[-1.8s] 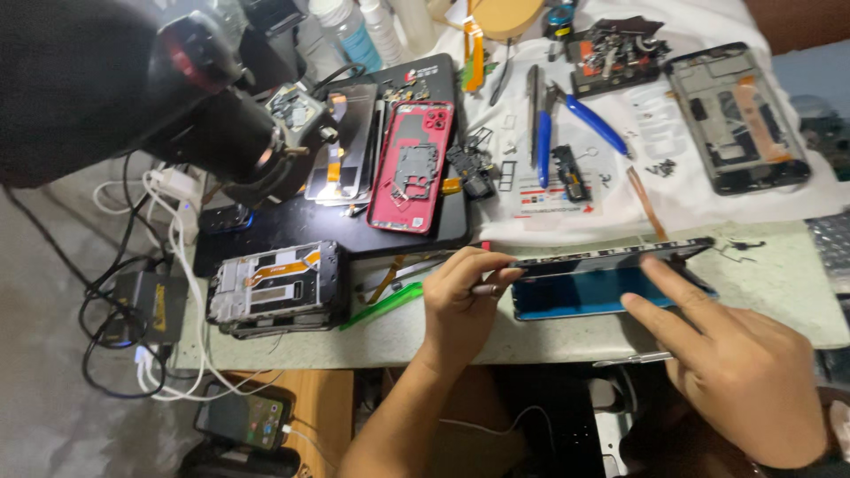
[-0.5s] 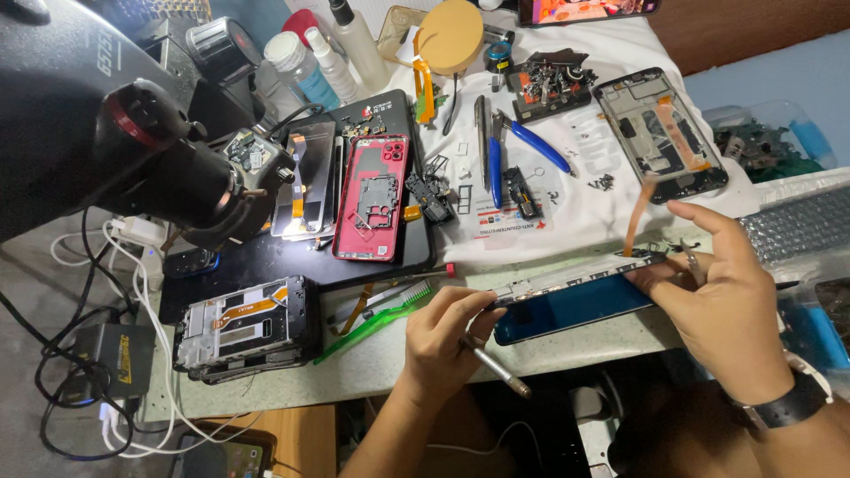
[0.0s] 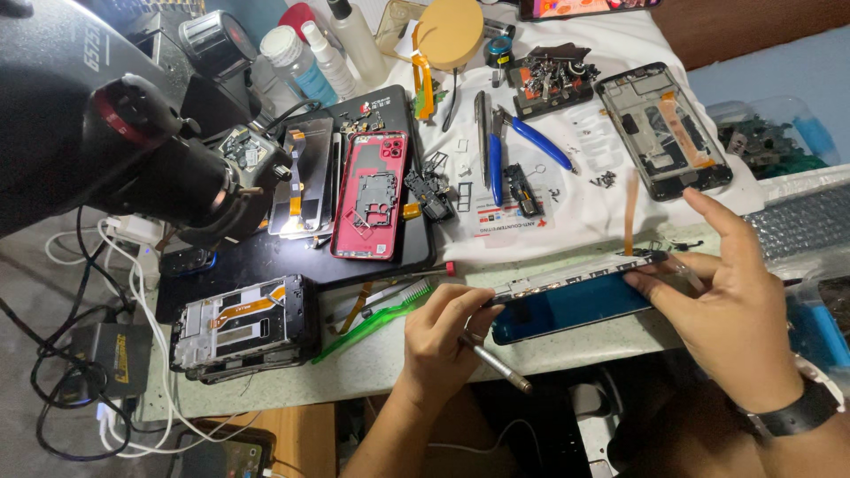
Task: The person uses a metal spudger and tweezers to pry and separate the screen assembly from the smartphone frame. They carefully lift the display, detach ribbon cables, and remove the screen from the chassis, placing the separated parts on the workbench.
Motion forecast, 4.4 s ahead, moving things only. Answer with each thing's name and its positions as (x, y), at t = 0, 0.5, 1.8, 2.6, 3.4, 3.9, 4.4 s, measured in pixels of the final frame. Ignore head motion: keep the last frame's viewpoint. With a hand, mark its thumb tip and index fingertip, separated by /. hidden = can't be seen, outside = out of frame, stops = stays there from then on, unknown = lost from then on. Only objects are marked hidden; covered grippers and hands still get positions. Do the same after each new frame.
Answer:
metal spudger with ribbed handle: (495, 362) (499, 363) (490, 353) (498, 362) (509, 371) (517, 389) (516, 387)
metal tweezers: (687, 275) (697, 278) (659, 316) (634, 328) (722, 292) (672, 281) (677, 272)
left hand: (497, 307)/(488, 293) (497, 307)/(488, 293) (491, 300)/(482, 286) (495, 303)/(488, 289) (500, 309)/(492, 295) (509, 323)/(500, 306) (507, 317)/(498, 302)
right hand: (646, 279)/(690, 194) (648, 278)/(696, 197) (645, 311)/(643, 276) (610, 314)/(623, 286) (665, 283)/(672, 265) (638, 284)/(651, 277) (643, 285)/(654, 269)

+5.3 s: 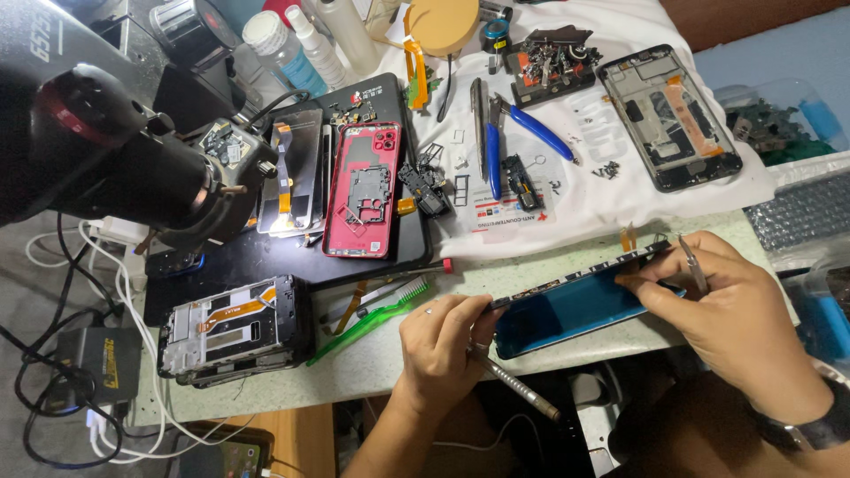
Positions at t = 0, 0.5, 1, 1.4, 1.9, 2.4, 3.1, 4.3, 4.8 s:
metal tweezers: (693, 266) (702, 278) (671, 296) (603, 329) (617, 321) (612, 329) (614, 331) (555, 392) (777, 242)
left hand: (498, 308)/(487, 298) (495, 306)/(483, 298) (501, 308)/(489, 300) (505, 317)/(495, 303) (502, 316)/(495, 303) (502, 314)/(494, 302) (503, 313)/(493, 301) (509, 321)/(500, 307) (510, 317)/(501, 300)
right hand: (644, 291)/(653, 284) (644, 296)/(647, 291) (638, 295)/(646, 275) (640, 330)/(622, 299) (639, 323)/(647, 303) (637, 321)/(631, 301) (641, 308)/(640, 296) (554, 374)/(554, 333) (706, 242)/(704, 225)

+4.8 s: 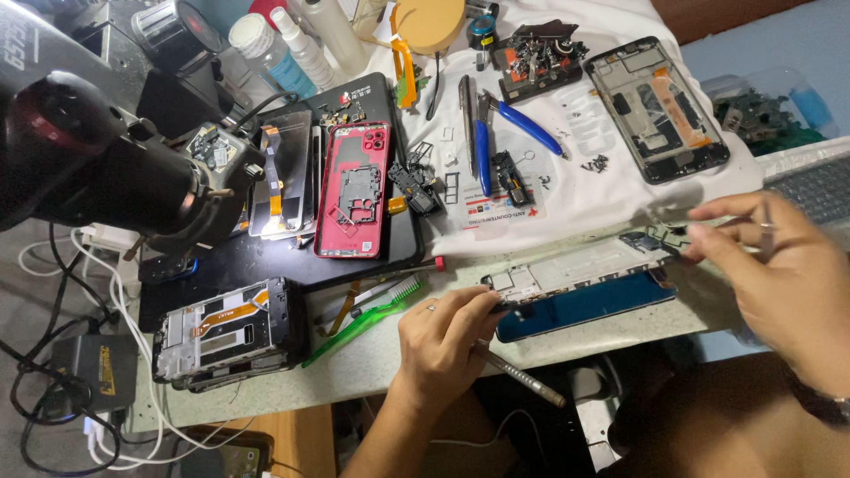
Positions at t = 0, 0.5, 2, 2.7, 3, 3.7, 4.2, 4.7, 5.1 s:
grey smartphone mid-frame with blue circuit board: (584, 267) (577, 277) (591, 265) (508, 297) (504, 290) (501, 283) stops
metal spudger with ribbed handle: (522, 377) (509, 368) (522, 363) (474, 361) (503, 364) (541, 401) (548, 403) (527, 397) (520, 389)
metal tweezers: (766, 232) (737, 228) (780, 225) (676, 270) (667, 269) (663, 271) (658, 275) stops
left hand: (503, 313)/(493, 296) (482, 305)/(479, 288) (504, 315)/(497, 298) (552, 323)/(532, 313) (545, 309)/(538, 302) (565, 322)/(558, 318) (569, 319)/(560, 323) (558, 315)/(548, 323) (552, 309)/(547, 311)
right hand: (697, 235)/(694, 218) (668, 249)/(649, 233) (694, 246)/(670, 217) (598, 280)/(580, 251) (590, 276)/(574, 247) (587, 274)/(573, 249) (585, 276)/(571, 250) (584, 273)/(571, 245) (585, 276)/(571, 242)

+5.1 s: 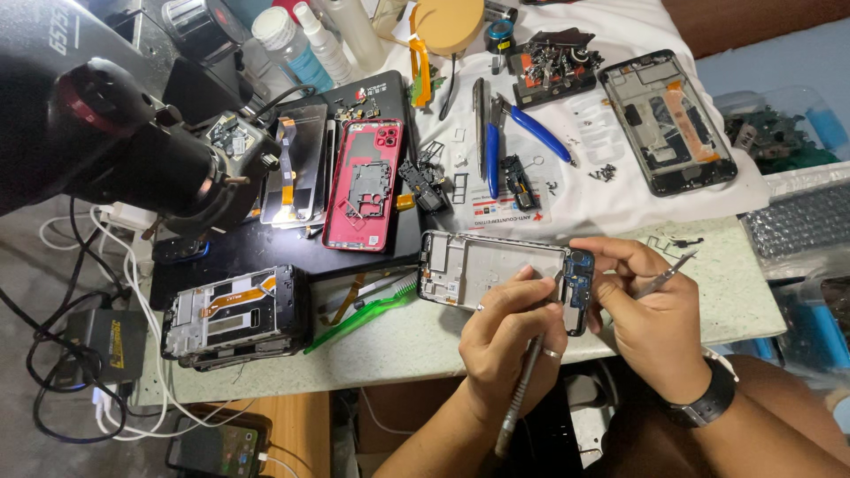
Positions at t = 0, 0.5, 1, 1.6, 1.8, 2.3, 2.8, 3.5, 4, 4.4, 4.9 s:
grey smartphone mid-frame with blue circuit board: (506, 278) (506, 276) (509, 271) (511, 278) (511, 280) (512, 283) (525, 283) (549, 285) (555, 264) (542, 253) (530, 246)
teal-backed display panel with ribbon cable: hidden hidden hidden hidden hidden hidden hidden (564, 324) (555, 309) (551, 306) (546, 299)
metal spudger with ribbed handle: (522, 385) (533, 385) (510, 351) (511, 369) (519, 376) (507, 366) (488, 381) (479, 360) (456, 341) (445, 321) (457, 296)
metal tweezers: (663, 276) (663, 274) (662, 277) (663, 273) (662, 273) (662, 274) (679, 262) (696, 247) (692, 244) (686, 243) (679, 242)
left hand: (558, 309)/(553, 310) (561, 305)/(555, 308) (555, 301)/(551, 297) (557, 308)/(557, 310) (570, 311)/(558, 316) (551, 313)/(554, 306) (546, 324)/(538, 313) (500, 319)/(505, 297) (499, 287)/(492, 266) (495, 268)/(476, 253) (486, 251)/(440, 243)
right hand: (592, 279)/(580, 245) (591, 278)/(582, 243) (595, 278)/(581, 247) (595, 277)/(583, 242) (594, 277)/(581, 244) (596, 278)/(581, 244) (610, 270)/(591, 240) (634, 263)/(608, 243) (631, 266)/(610, 248) (630, 267)/(616, 248) (620, 269)/(609, 248)

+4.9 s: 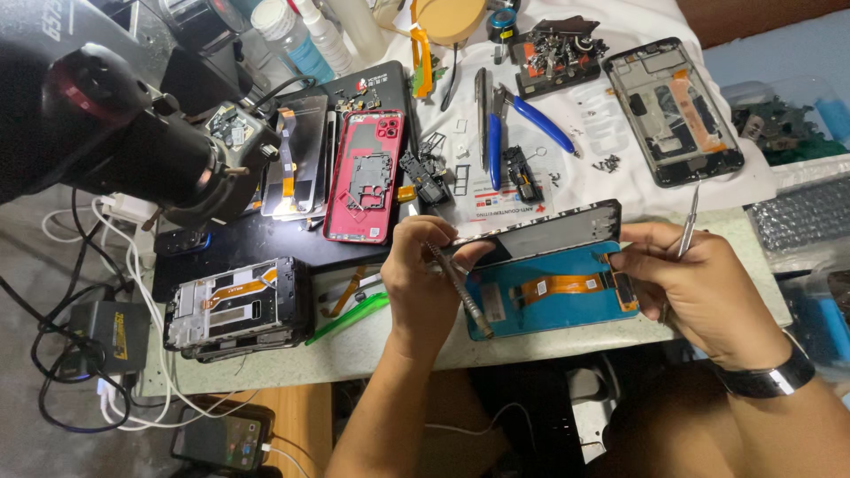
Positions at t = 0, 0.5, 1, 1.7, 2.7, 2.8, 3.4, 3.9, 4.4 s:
grey smartphone mid-frame with blue circuit board: (534, 238) (531, 235) (534, 233) (554, 252) (639, 142) (618, 156) (531, 190) (542, 223) (591, 271)
teal-backed display panel with ribbon cable: (550, 292) (544, 300) (549, 306) (559, 323) (571, 230) (554, 240) (462, 255) (465, 267) (500, 289)
metal spudger with ribbed handle: (460, 288) (440, 289) (438, 286) (452, 308) (471, 342) (453, 325) (375, 309) (375, 306) (408, 301)
metal tweezers: (687, 234) (684, 240) (701, 247) (681, 251) (747, 231) (726, 240) (632, 271) (721, 235) (675, 248)
left hand: (488, 243)/(443, 234) (455, 234)/(439, 230) (455, 229)/(441, 221) (476, 241)/(460, 233) (532, 304)/(510, 267) (521, 297)/(503, 269) (423, 254)/(424, 216) (428, 261)/(430, 223) (474, 271)/(489, 233)
right hand: (625, 261)/(615, 240) (619, 269)/(608, 247) (631, 267)/(620, 254) (618, 259)/(626, 281) (690, 214)/(689, 236) (671, 224)/(661, 240) (582, 278)/(589, 304) (669, 221)/(632, 219) (621, 264)/(607, 255)

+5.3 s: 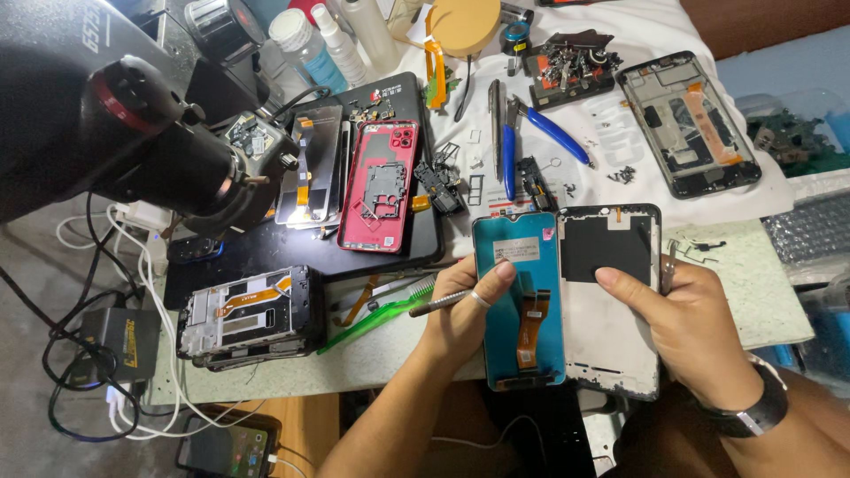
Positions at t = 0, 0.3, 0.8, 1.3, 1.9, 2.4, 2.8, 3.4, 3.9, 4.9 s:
grey smartphone mid-frame with blue circuit board: (611, 300) (609, 299) (606, 298) (605, 297) (611, 290) (631, 266) (613, 242) (614, 247) (618, 249) (637, 246)
teal-backed display panel with ribbon cable: (521, 300) (522, 298) (520, 296) (519, 297) (522, 286) (541, 254) (523, 242) (525, 246) stops
metal spudger with ribbed handle: (442, 301) (448, 300) (450, 296) (448, 294) (449, 290) (464, 301) (456, 300) (465, 312) (456, 306) (444, 301)
metal tweezers: (668, 268) (665, 263) (661, 260) (660, 257) (674, 253) (698, 235) (664, 252) (667, 257) (675, 253) (703, 252)
left hand: (509, 269)/(526, 268) (509, 263)/(528, 257) (506, 261)/(525, 256) (503, 260)/(525, 253) (507, 262)/(527, 263) (534, 295)/(540, 269) (526, 277)/(528, 260) (531, 298)/(526, 252) (528, 297)/(524, 261) (518, 296)/(517, 255)
right hand: (608, 279)/(600, 276) (607, 275)/(600, 277) (604, 271)/(597, 276) (603, 271)/(598, 269) (615, 264)/(611, 264) (647, 243)/(631, 233) (596, 284)/(595, 255) (597, 288)/(596, 259) (605, 290)/(604, 261) (631, 295)/(629, 261)

